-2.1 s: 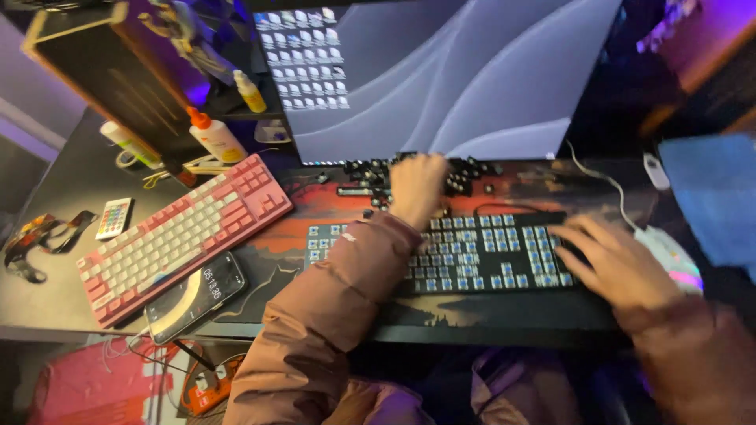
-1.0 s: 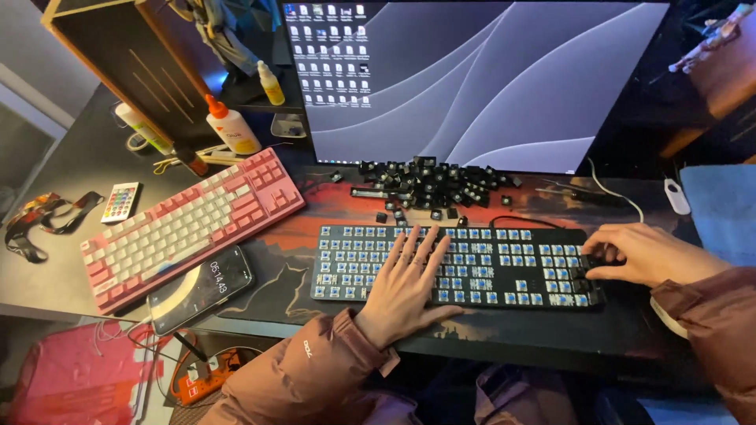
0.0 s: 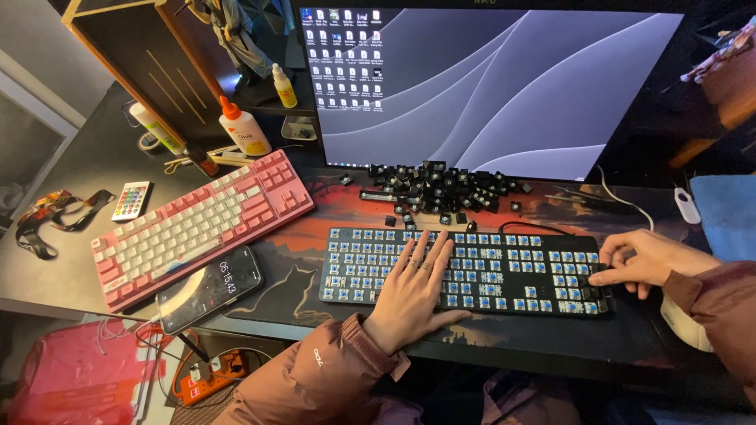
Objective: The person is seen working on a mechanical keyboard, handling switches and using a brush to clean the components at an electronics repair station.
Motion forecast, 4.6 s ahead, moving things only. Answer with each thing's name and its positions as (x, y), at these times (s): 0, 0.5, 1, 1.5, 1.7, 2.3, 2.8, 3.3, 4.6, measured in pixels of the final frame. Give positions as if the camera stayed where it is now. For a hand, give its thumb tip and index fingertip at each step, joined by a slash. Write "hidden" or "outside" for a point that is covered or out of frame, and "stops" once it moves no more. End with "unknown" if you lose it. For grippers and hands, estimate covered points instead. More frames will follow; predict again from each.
long black keycap: (600, 268) (601, 270) (601, 266) (615, 254) (610, 226) (529, 201) stops
right hand: (590, 281)/(605, 269) (577, 275)/(614, 281) (579, 274)/(613, 280) (592, 269)/(616, 267) (575, 238)/(604, 230) (591, 306)/(590, 275) (592, 306)/(591, 272) (595, 308)/(589, 278) (589, 287)/(583, 262)

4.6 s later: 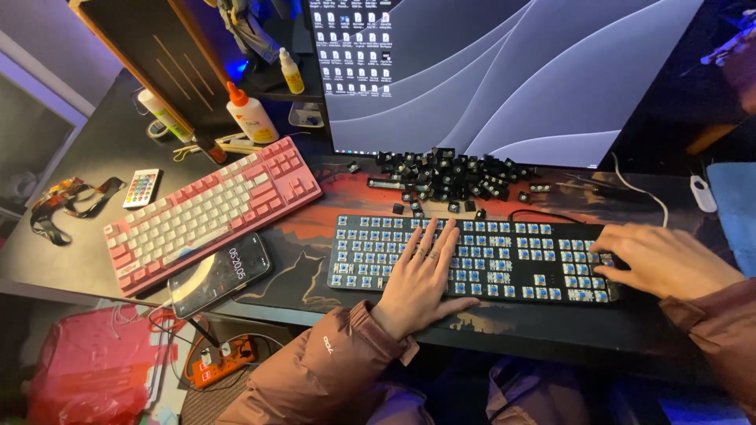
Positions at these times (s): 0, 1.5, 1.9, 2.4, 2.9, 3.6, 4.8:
black numpad enter keycap: (614, 289) (614, 289) (616, 290) (618, 291) (630, 288) (602, 256) hidden
left hand: (480, 304)/(456, 228) (482, 303)/(462, 227) (546, 316)/(533, 235) (593, 313)/(596, 220) (592, 313)/(593, 222) (607, 311)/(593, 217) (468, 216)/(476, 195)
right hand: (600, 275)/(595, 250) (615, 270)/(607, 224) (614, 310)/(614, 276) (617, 305)/(618, 282) (627, 298)/(632, 290) (589, 272)/(589, 259) unknown

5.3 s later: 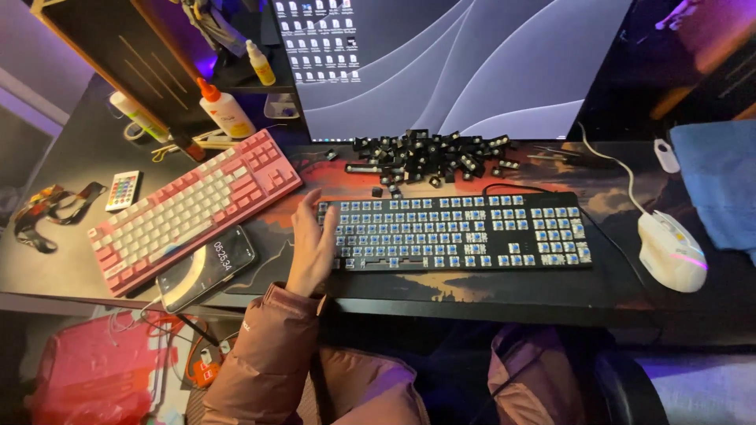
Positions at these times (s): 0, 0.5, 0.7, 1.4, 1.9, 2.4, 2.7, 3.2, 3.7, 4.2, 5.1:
green duster with white handle: hidden hidden (613, 194) (573, 194) (509, 213) (351, 224) (333, 232) (326, 206) (400, 195) (496, 186) (633, 177)
left hand: (333, 210)/(322, 192) (340, 229)/(328, 197) (312, 226)/(316, 203) (216, 268)/(238, 257) (222, 269)/(249, 261) (224, 271)/(253, 267) (229, 267)/(258, 266) (235, 263)/(264, 262) (267, 246)/(287, 250) (338, 256)/(323, 219) (356, 289)/(325, 209)

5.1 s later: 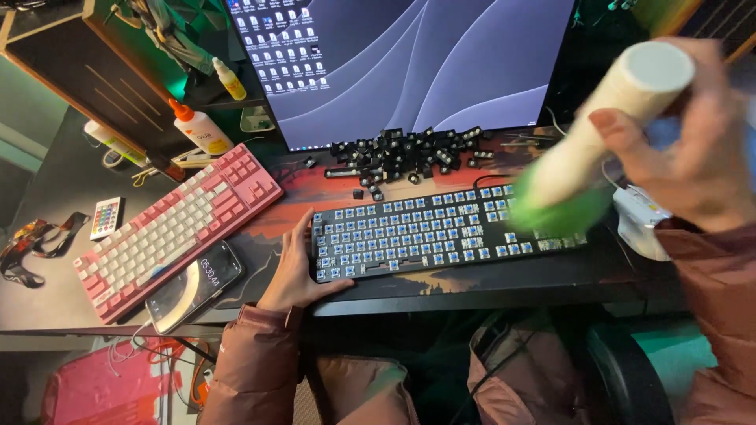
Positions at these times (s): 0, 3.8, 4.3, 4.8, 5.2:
left hand: (350, 284)/(312, 210) (392, 326)/(402, 321) (338, 246)/(331, 218) stops

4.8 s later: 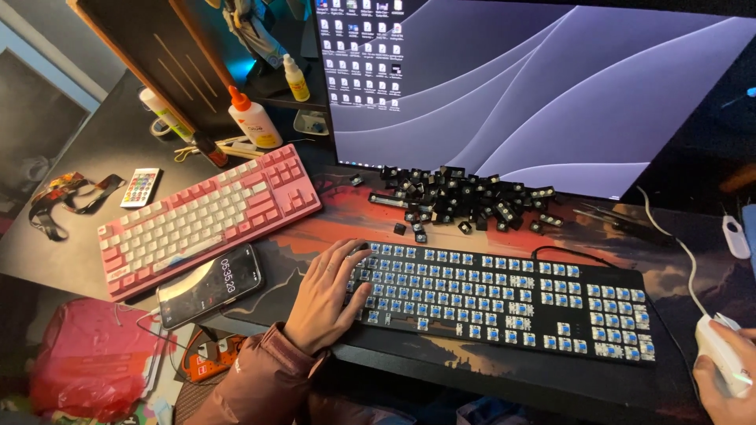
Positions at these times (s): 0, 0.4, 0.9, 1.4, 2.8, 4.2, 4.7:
white wired mouse: (729, 351) (732, 350) (738, 351) (739, 350) (740, 349) (745, 350) (725, 349)

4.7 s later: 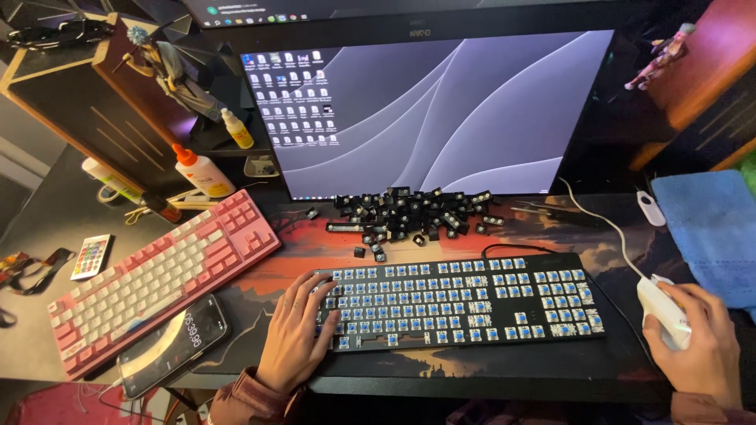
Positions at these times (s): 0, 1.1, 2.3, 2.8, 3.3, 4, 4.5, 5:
left hand: (337, 312)/(336, 285) (337, 313)/(336, 285) (316, 302)/(318, 284) (317, 301)/(319, 284) (318, 301)/(319, 285) stops
right hand: (654, 319)/(665, 286) (651, 307)/(656, 281) (658, 312)/(662, 282) (661, 307)/(668, 280) (664, 309)/(670, 279) (667, 307)/(687, 276) (663, 307)/(693, 290) (664, 308)/(683, 280)

